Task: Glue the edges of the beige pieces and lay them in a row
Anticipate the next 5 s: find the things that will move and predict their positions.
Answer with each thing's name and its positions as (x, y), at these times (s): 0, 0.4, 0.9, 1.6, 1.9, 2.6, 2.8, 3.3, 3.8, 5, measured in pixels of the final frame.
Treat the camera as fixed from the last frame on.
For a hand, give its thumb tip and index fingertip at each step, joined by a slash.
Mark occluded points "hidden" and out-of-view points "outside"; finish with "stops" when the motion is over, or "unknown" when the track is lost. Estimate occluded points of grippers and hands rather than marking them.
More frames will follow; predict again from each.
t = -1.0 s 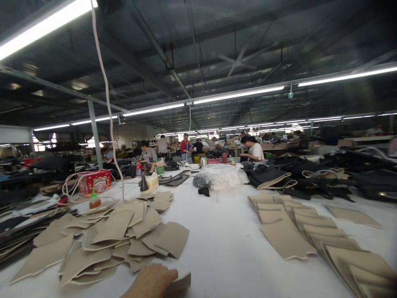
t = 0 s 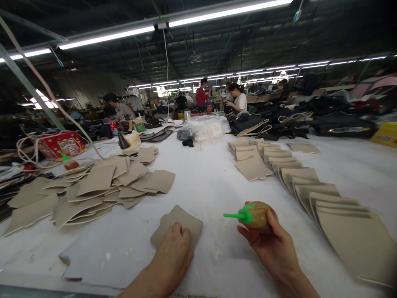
glue squeeze bottle with green nozzle: (257, 216) (249, 218) (226, 221) (214, 218) (218, 215) (222, 218) (219, 230) (220, 231) (218, 241) (220, 240)
left hand: (185, 252)/(188, 240) (186, 249)/(189, 235) (179, 229)/(194, 217) (180, 233)/(189, 222) (180, 233)/(192, 218) (183, 231)/(192, 217) stops
right hand: (265, 210)/(257, 204) (255, 214)/(247, 206) (222, 227)/(230, 205) (209, 224)/(213, 204) (211, 221)/(218, 203) (216, 224)/(223, 207) (214, 230)/(220, 211) (214, 239)/(219, 218) (215, 243)/(219, 220) (216, 241)/(221, 220)

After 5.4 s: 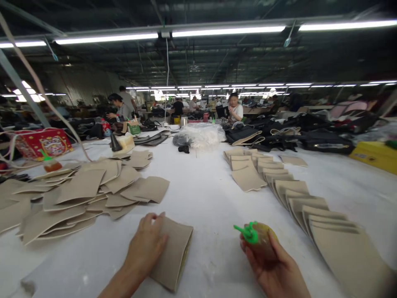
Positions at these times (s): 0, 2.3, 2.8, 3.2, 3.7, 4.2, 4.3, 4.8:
glue squeeze bottle with green nozzle: (261, 241) hidden hidden hidden (252, 237) (240, 235) (232, 235) (203, 227)
beige fabric piece: (170, 250) (250, 185) stops
beige fabric piece: (153, 189) (153, 187) (145, 186) (155, 230) (158, 224) (160, 231) (162, 234) (157, 237)
left hand: (163, 233)/(164, 219) (186, 187)/(181, 177) (148, 189)/(151, 193) (181, 237)/(192, 225) (159, 248)/(163, 239) (163, 237)/(174, 232) (167, 238)/(180, 229) (167, 239)/(181, 228)

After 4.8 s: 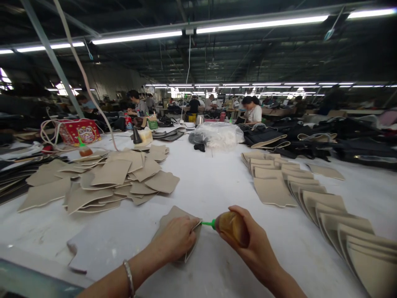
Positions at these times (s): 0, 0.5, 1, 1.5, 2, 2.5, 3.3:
glue squeeze bottle with green nozzle: (231, 227) (228, 224) (233, 225) (235, 224) (233, 243) (233, 244) (234, 227)
right hand: (225, 232)/(231, 211) (221, 227)/(227, 208) (225, 226)/(231, 210) (230, 227)/(236, 212) (229, 240)/(234, 223) (230, 249)/(233, 230) (229, 230)/(236, 214)

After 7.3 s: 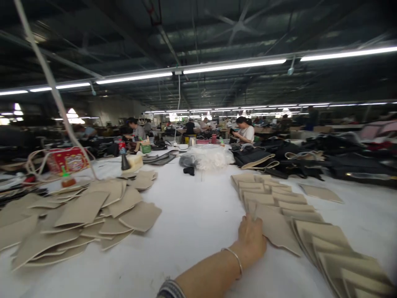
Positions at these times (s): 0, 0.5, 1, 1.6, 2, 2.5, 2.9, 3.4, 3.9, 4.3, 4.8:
glue squeeze bottle with green nozzle: hidden hidden outside outside outside (194, 291) (198, 288) (200, 291) outside outside outside
beige fabric piece: (141, 216) (126, 221) (144, 286) (144, 288) (138, 290) (137, 290) (137, 289) (137, 289) (136, 291) stops
left hand: (261, 238)/(260, 225) (131, 228)/(136, 225) outside outside outside/(168, 287) outside/(167, 289) outside/(170, 284) (153, 297)/(170, 281) outside/(168, 282) outside/(168, 279) outside/(169, 277)

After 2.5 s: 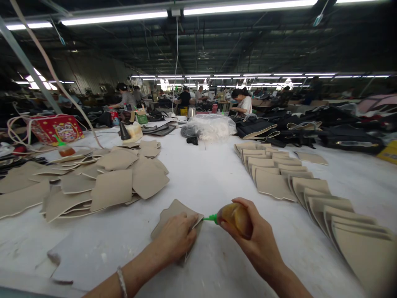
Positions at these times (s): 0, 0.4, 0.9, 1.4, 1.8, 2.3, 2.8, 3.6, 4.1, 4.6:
glue squeeze bottle with green nozzle: (234, 219) (235, 218) (237, 220) (236, 226) (234, 237) (232, 239) (233, 244) (231, 244) (235, 228) (236, 215)
right hand: (224, 220)/(233, 203) (227, 219)/(235, 203) (229, 221)/(238, 205) (229, 225)/(237, 211) (229, 235)/(234, 219) (229, 242)/(233, 225) (229, 248)/(233, 224) (228, 248)/(230, 223) (230, 232)/(234, 212) (231, 220)/(237, 203)

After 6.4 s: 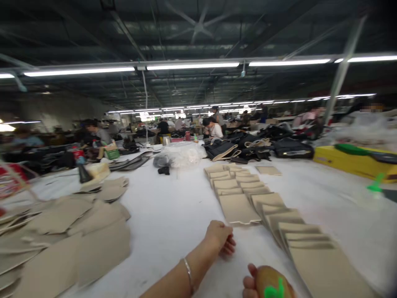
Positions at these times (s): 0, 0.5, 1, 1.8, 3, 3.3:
glue squeeze bottle with green nozzle: hidden hidden outside outside (178, 280) (179, 274)
beige fabric piece: (104, 251) (104, 247) outside outside (132, 293) (134, 292)
left hand: (232, 227)/(233, 235) (103, 269)/(100, 251) outside outside outside/(153, 287) outside/(155, 280)

